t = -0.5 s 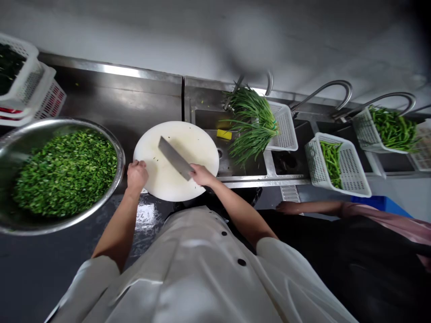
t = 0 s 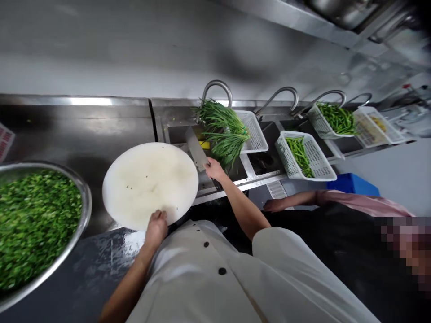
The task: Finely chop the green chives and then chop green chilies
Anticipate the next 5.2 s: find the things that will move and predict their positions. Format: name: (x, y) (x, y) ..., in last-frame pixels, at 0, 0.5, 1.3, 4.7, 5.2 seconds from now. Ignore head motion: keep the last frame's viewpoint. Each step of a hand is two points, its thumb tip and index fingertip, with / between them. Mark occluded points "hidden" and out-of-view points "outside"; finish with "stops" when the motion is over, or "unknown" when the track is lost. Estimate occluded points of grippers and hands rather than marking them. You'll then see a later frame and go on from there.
cleaver with black handle: (199, 153) (179, 161) (145, 176) stops
left hand: (161, 220)/(167, 221) (205, 160)/(206, 162) unknown

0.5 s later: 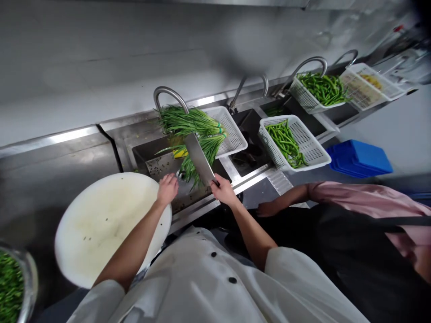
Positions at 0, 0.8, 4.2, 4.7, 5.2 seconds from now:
cleaver with black handle: (144, 192) (110, 218) stops

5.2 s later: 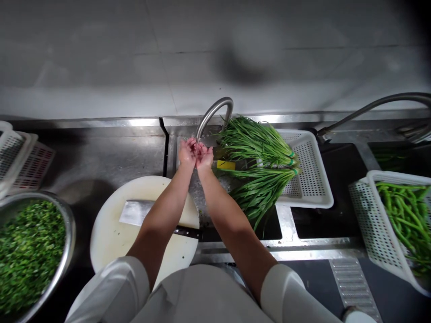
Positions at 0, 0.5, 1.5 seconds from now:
right hand: (209, 143)/(197, 143) (211, 148)/(203, 144) (158, 205)/(154, 203)

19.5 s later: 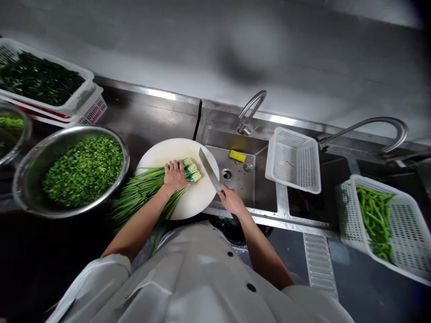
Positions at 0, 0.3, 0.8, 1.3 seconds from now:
cleaver with black handle: (211, 173) (206, 174) (199, 174) (190, 165)
right hand: (218, 192)/(217, 193) (216, 192)/(215, 191) (212, 196)/(210, 194) (204, 183)/(203, 180)

